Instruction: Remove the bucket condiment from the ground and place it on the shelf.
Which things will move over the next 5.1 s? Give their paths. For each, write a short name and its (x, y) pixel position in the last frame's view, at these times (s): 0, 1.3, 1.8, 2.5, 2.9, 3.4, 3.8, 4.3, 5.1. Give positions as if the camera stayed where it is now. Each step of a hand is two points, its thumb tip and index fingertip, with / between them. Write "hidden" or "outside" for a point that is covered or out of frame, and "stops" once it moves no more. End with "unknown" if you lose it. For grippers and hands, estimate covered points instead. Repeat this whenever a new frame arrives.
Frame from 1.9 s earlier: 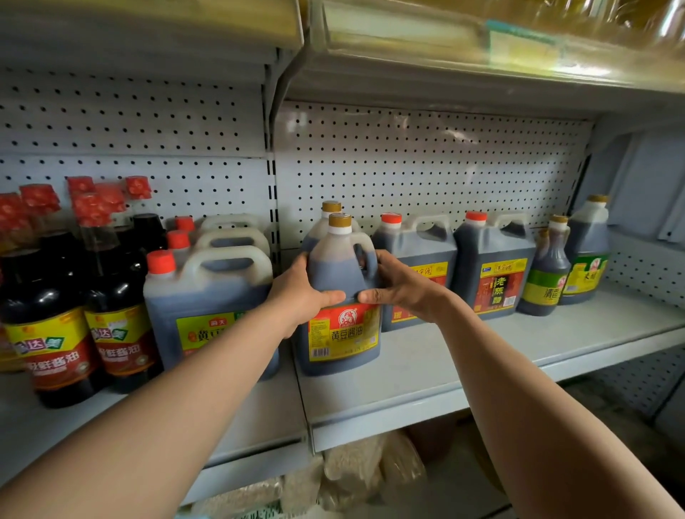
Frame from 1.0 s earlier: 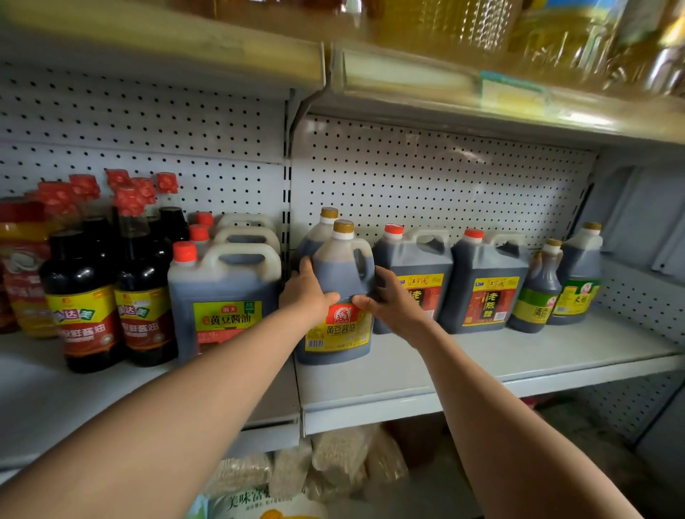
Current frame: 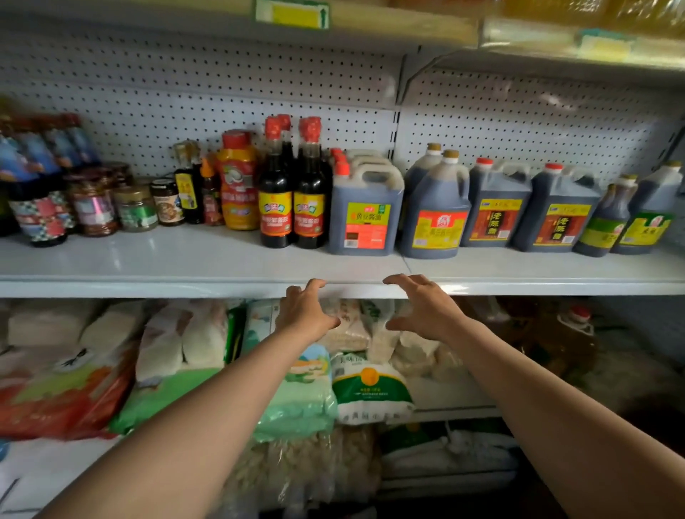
gold-capped soy sauce jug: hidden (290, 510) (300, 518) outside outside outside (325, 425) (443, 261) (458, 227)
left hand: (337, 319)/(322, 283) outside (298, 514)/(289, 503) outside/(279, 512) outside (285, 507)/(280, 508) (331, 404)/(320, 371) (462, 254)/(432, 220) (470, 222)/(440, 189)
right hand: (385, 328)/(385, 280) outside (304, 514)/(316, 500) outside/(307, 514) outside (303, 497)/(306, 518) (350, 366)/(353, 392) (473, 197)/(466, 225) (469, 207)/(479, 179)

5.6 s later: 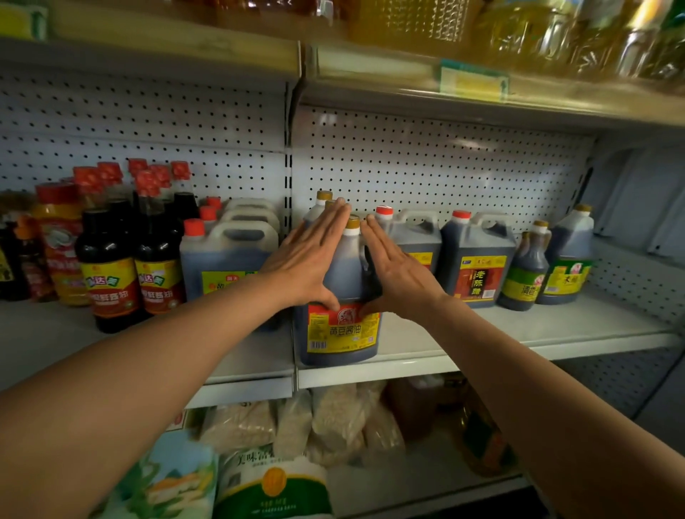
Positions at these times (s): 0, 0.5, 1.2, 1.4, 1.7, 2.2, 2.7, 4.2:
gold-capped soy sauce jug: (339, 300) (339, 299) (334, 293) (332, 288) (328, 279) stops
left hand: (342, 313)/(344, 202) (337, 313)/(346, 203) (336, 306)/(341, 203) (331, 298)/(337, 200) (327, 284)/(331, 194) (320, 282)/(329, 194) (317, 282)/(328, 194) (277, 282)/(269, 221)
right hand: (359, 314)/(366, 220) (356, 314)/(363, 217) (351, 308)/(359, 210) (348, 300)/(355, 206) (341, 287)/(347, 200) (339, 285)/(345, 199) (336, 286)/(343, 199) (317, 284)/(312, 213)

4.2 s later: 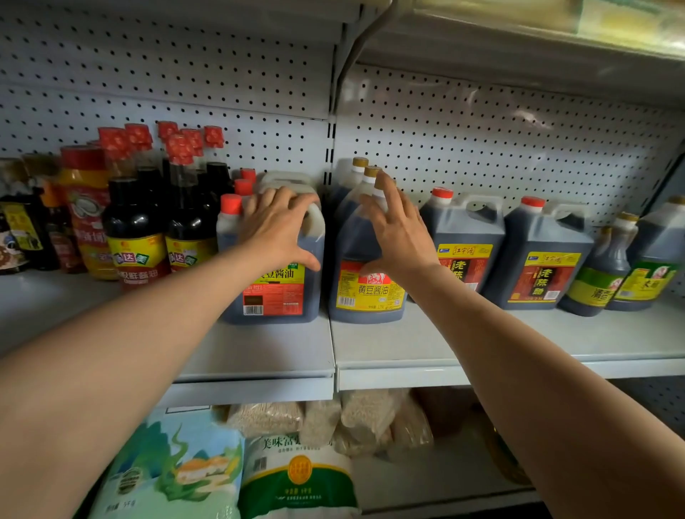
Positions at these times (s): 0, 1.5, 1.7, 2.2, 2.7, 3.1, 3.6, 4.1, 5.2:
left hand: (320, 270)/(313, 200) (305, 503)/(281, 432) outside/(270, 483) outside outside outside outside outside outside
right hand: (364, 275)/(364, 193) outside/(390, 429) outside/(372, 487) outside outside outside outside outside outside

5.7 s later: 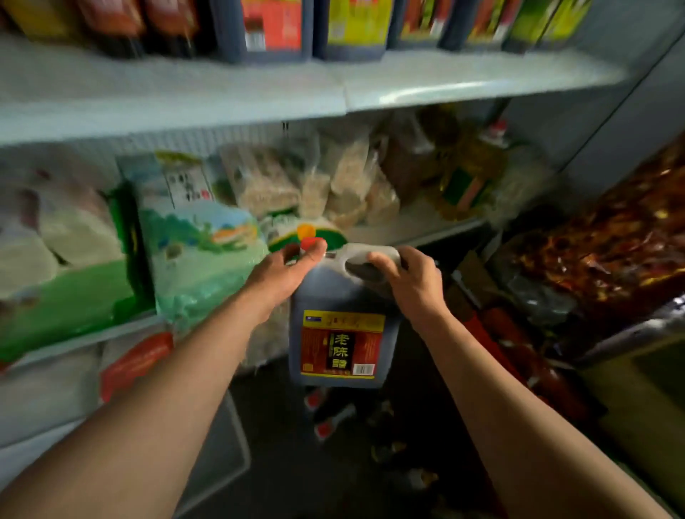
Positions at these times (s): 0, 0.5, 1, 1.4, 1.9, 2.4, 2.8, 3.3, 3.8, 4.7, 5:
red-capped vinegar jug: (342, 319) (409, 206) (421, 132) (439, 71) (457, 25) (440, 21) (440, 20) (423, 18) stops
left hand: (325, 239)/(317, 250) (405, 86)/(385, 105) outside/(403, 14) outside outside outside outside outside (430, 9)/outside (334, 217)/(295, 196) (323, 272)/(284, 269)
right hand: (369, 249)/(384, 267) (455, 92)/(455, 117) (470, 3)/(468, 50) outside outside outside (470, 16)/outside (453, 8)/outside (463, 19)/outside (359, 220)/(343, 187) (344, 262)/(336, 242)

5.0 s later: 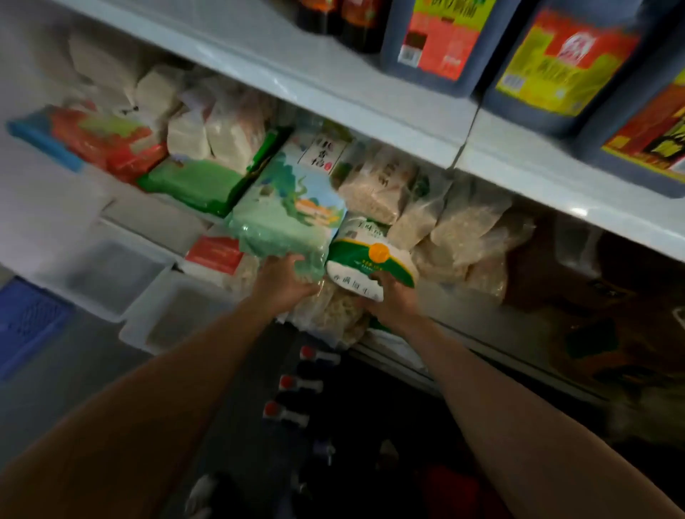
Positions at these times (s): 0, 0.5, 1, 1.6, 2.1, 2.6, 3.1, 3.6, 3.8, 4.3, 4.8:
red-capped vinegar jug: (319, 358) (319, 358) (319, 358) (319, 357) (318, 356) (309, 353) (286, 334) (291, 296) (348, 247) outside outside
left hand: (323, 290)/(302, 261) (296, 353)/(283, 350) (305, 355)/(299, 342) (307, 361)/(304, 338) (308, 361)/(308, 341) (296, 355)/(298, 337) (273, 318)/(276, 310) (286, 240)/(286, 230) (341, 137)/(341, 139) outside outside
right hand: (355, 298)/(372, 277) (335, 353)/(343, 354) (331, 361)/(341, 352) (327, 364)/(339, 351) (328, 360)/(339, 350) (321, 353)/(329, 343) (306, 319)/(309, 313) (335, 248)/(334, 258) (425, 164)/(416, 184) outside outside

